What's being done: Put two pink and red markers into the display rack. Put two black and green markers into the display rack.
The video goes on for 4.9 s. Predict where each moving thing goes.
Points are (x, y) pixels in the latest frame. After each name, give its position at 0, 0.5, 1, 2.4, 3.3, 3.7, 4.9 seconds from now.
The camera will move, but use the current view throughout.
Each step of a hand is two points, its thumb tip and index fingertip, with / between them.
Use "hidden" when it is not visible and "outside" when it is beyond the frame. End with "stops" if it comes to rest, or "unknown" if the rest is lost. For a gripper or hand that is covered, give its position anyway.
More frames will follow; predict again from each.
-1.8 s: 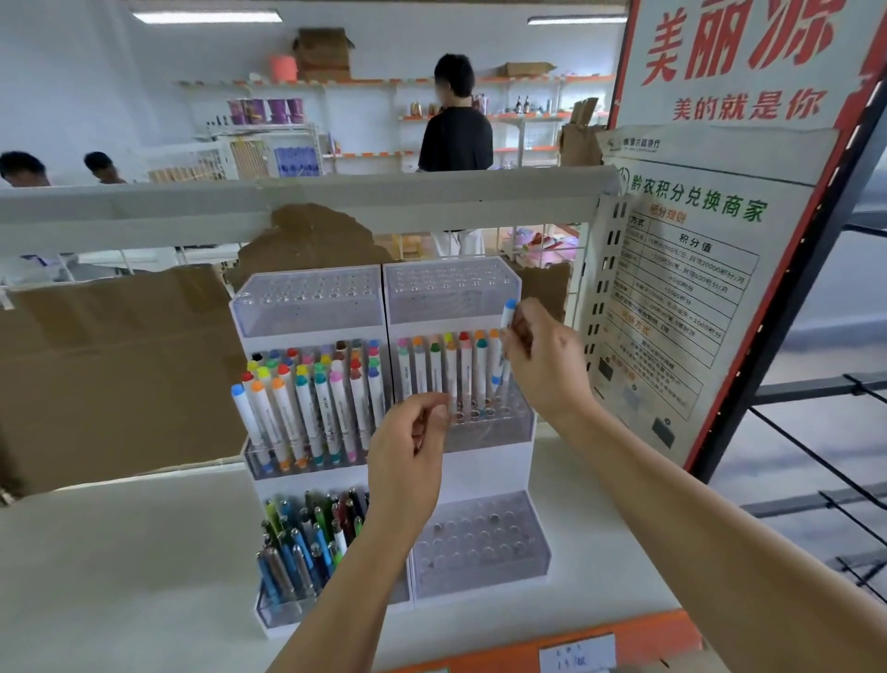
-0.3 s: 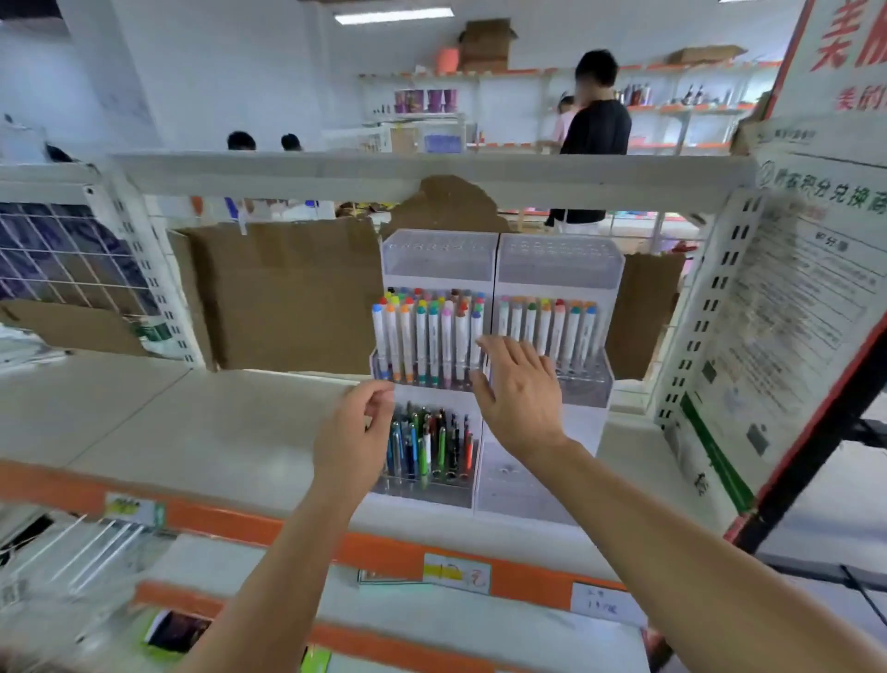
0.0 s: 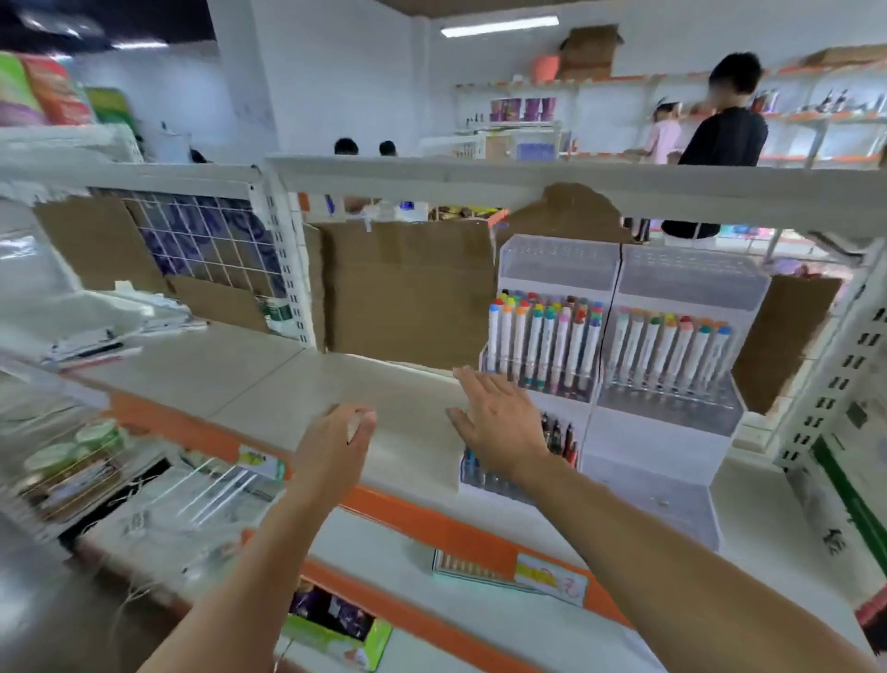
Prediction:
white marker with pale pink cap: hidden hidden (24, 345) (87, 340) (94, 297) (113, 294) (241, 401)
pinkish-red pen: (94, 361) (94, 361) (94, 361) (97, 360) (104, 342) (109, 316) (276, 371)
left hand: (369, 410)/(369, 402) (142, 463)/(129, 440) (32, 466)/(17, 452) (61, 358)/(80, 351) (83, 338)/(91, 337) (92, 320)/(99, 320) (237, 366)/(250, 365)
right hand: (450, 400)/(457, 365) (236, 432)/(261, 394) (108, 425)/(139, 393) (140, 341)/(132, 340) (129, 309)/(122, 306) (148, 292)/(155, 300) (284, 411)/(289, 409)

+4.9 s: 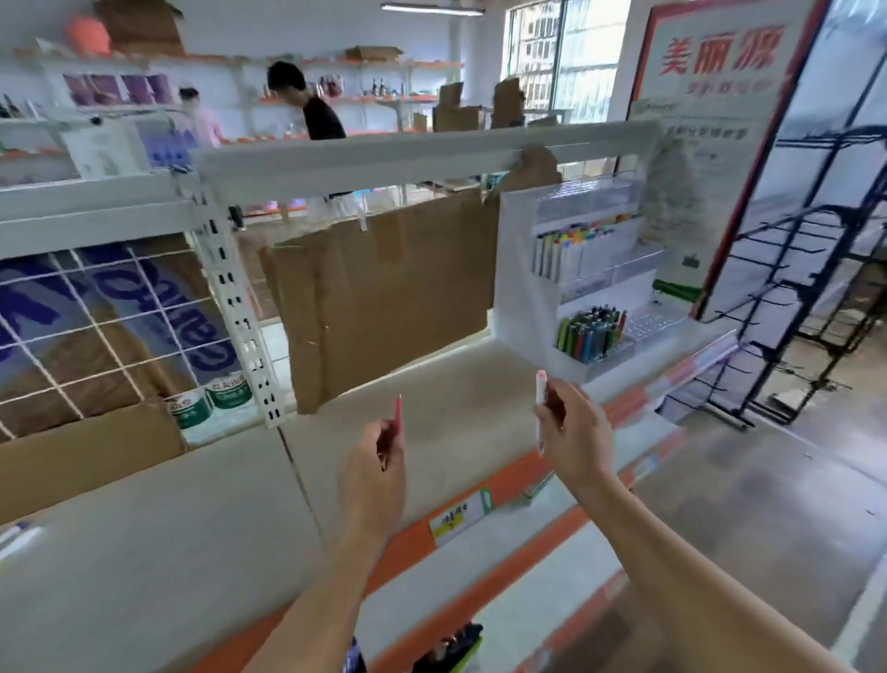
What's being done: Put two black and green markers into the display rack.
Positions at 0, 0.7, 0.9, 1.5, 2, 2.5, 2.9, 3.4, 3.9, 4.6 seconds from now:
white marker with pale pink cap: (541, 409) (705, 334) (707, 295) (697, 216) (665, 209) (650, 217) (650, 218) (649, 231) stops
pinkish-red pen: (399, 422) (589, 314) (600, 290) (636, 249) (648, 248) (640, 251) (639, 246) (642, 251) (662, 263) (637, 310)
left hand: (400, 431)/(403, 423) (585, 327)/(591, 326) (597, 301)/(603, 300) (629, 265)/(634, 258) (639, 260)/(641, 260) (635, 263)/(634, 260) (635, 258)/(635, 258) (637, 264)/(638, 260) (654, 276)/(652, 271) (603, 317)/(556, 321)
right hand: (545, 399)/(543, 397) (700, 334)/(708, 335) (700, 298)/(705, 301) (692, 212)/(692, 211) (657, 208)/(658, 205) (644, 211)/(644, 210) (644, 213)/(646, 212) (639, 228)/(644, 226) (656, 254)/(649, 258) (628, 300)/(630, 304)

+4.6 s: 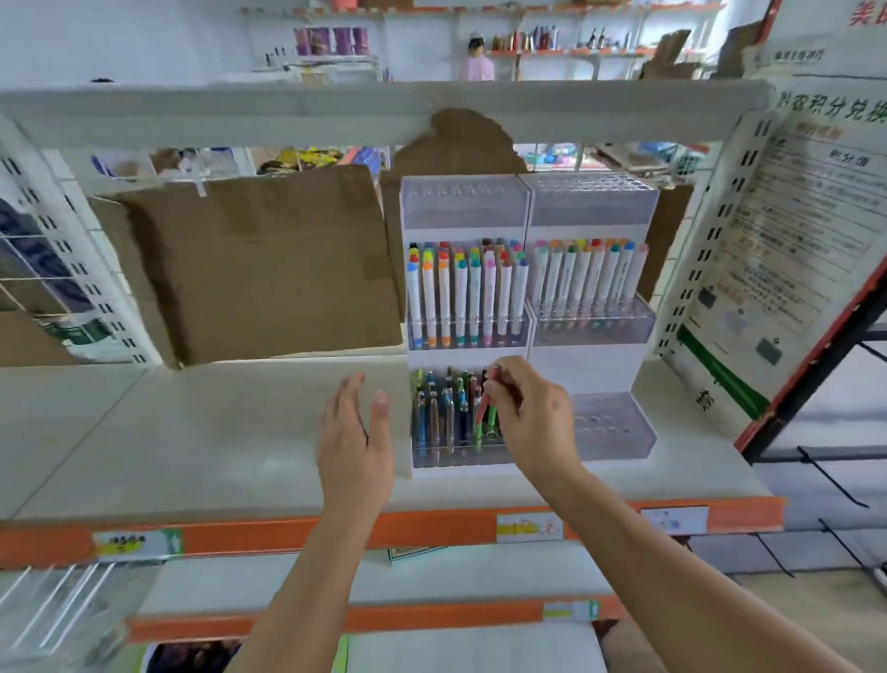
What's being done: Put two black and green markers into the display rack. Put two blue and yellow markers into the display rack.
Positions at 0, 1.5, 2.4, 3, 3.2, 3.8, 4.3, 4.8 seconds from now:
left hand: (380, 391)/(361, 370) (308, 413)/(280, 393) outside outside outside outside outside outside
right hand: (492, 379)/(489, 386) (356, 384)/(361, 353) outside outside outside outside outside outside

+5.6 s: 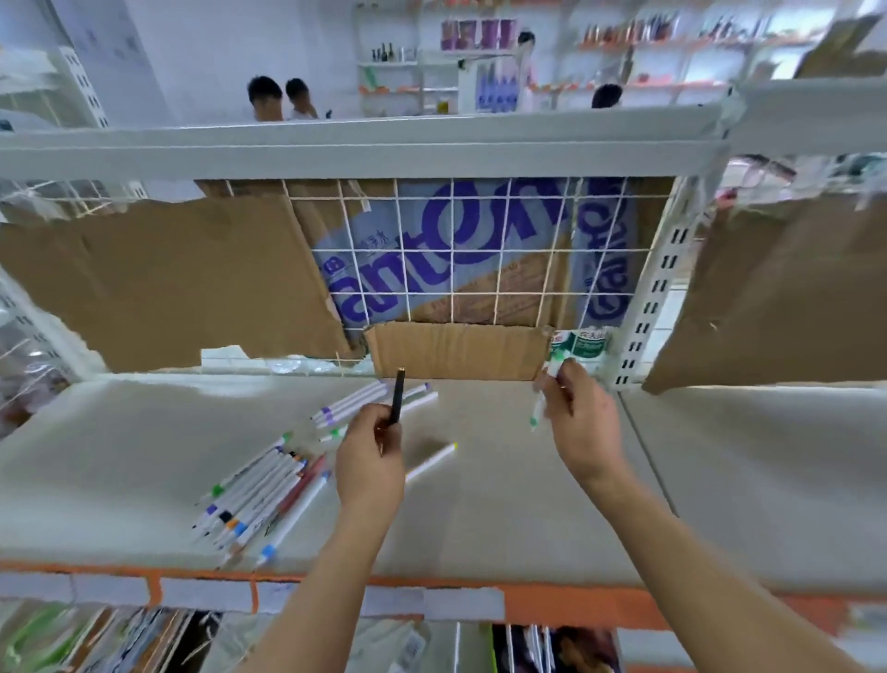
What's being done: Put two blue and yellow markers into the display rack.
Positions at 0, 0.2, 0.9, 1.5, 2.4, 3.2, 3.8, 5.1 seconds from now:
black pen: (396, 400) (441, 401) (812, 482) outside outside outside outside outside
white marker with green cap: (546, 389) (632, 416) outside outside outside outside outside outside
left hand: (394, 426)/(403, 422) (438, 429)/(445, 426) (805, 511)/(818, 512) outside outside outside outside outside
right hand: (546, 376)/(548, 390) (637, 404)/(628, 414) outside outside outside outside outside outside

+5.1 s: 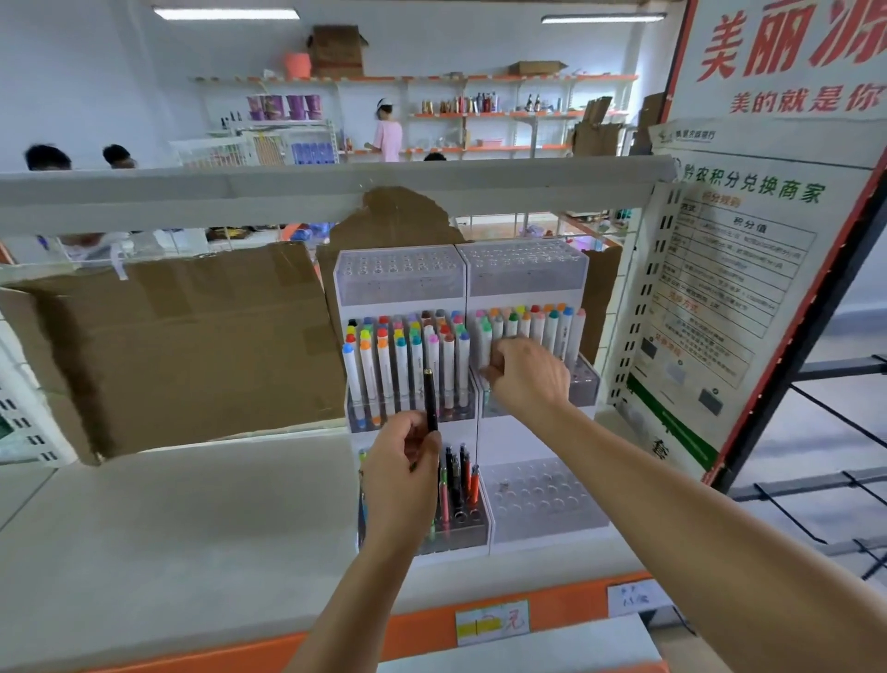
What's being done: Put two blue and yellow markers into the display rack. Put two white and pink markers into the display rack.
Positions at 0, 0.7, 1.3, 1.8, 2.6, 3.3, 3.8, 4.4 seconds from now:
black pen: (431, 404) (485, 442) (464, 485) (460, 486) hidden hidden hidden hidden
left hand: (434, 430)/(438, 424) (435, 459)/(436, 445) (330, 477)/(318, 441) (332, 488)/(318, 450) outside outside outside outside
right hand: (494, 366)/(496, 367) (484, 438)/(492, 452) (466, 485)/(473, 492) (451, 488)/(464, 476) (85, 659)/(107, 563) outside outside outside

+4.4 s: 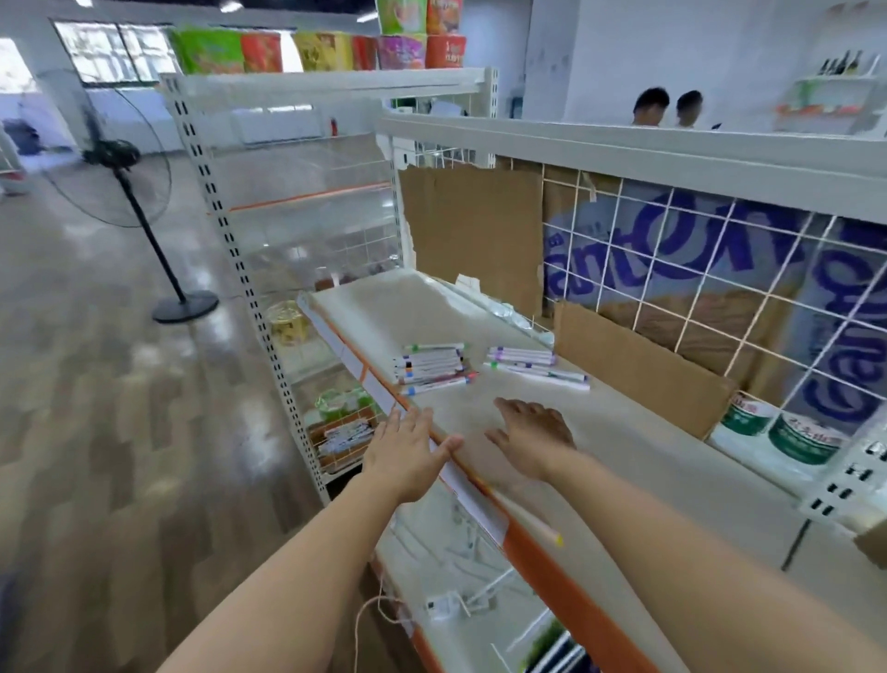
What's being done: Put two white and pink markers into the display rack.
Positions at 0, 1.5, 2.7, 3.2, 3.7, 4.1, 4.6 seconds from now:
white marker with light blue cap: (435, 386) (435, 386) (453, 383) (506, 351) (559, 375) (681, 468) outside
white marker with yellow cap: (525, 515) (482, 432) (514, 371) (592, 374) (694, 461) outside hidden
left hand: (457, 434)/(429, 400) (471, 433)/(492, 423) (442, 375)/(446, 371) (492, 355)/(495, 362) (550, 378)/(548, 387) (665, 471)/(659, 479) outside
right hand: (487, 424)/(497, 401) (495, 430)/(491, 427) (517, 369)/(524, 365) (595, 379)/(598, 373) (694, 475)/(699, 467) outside unknown

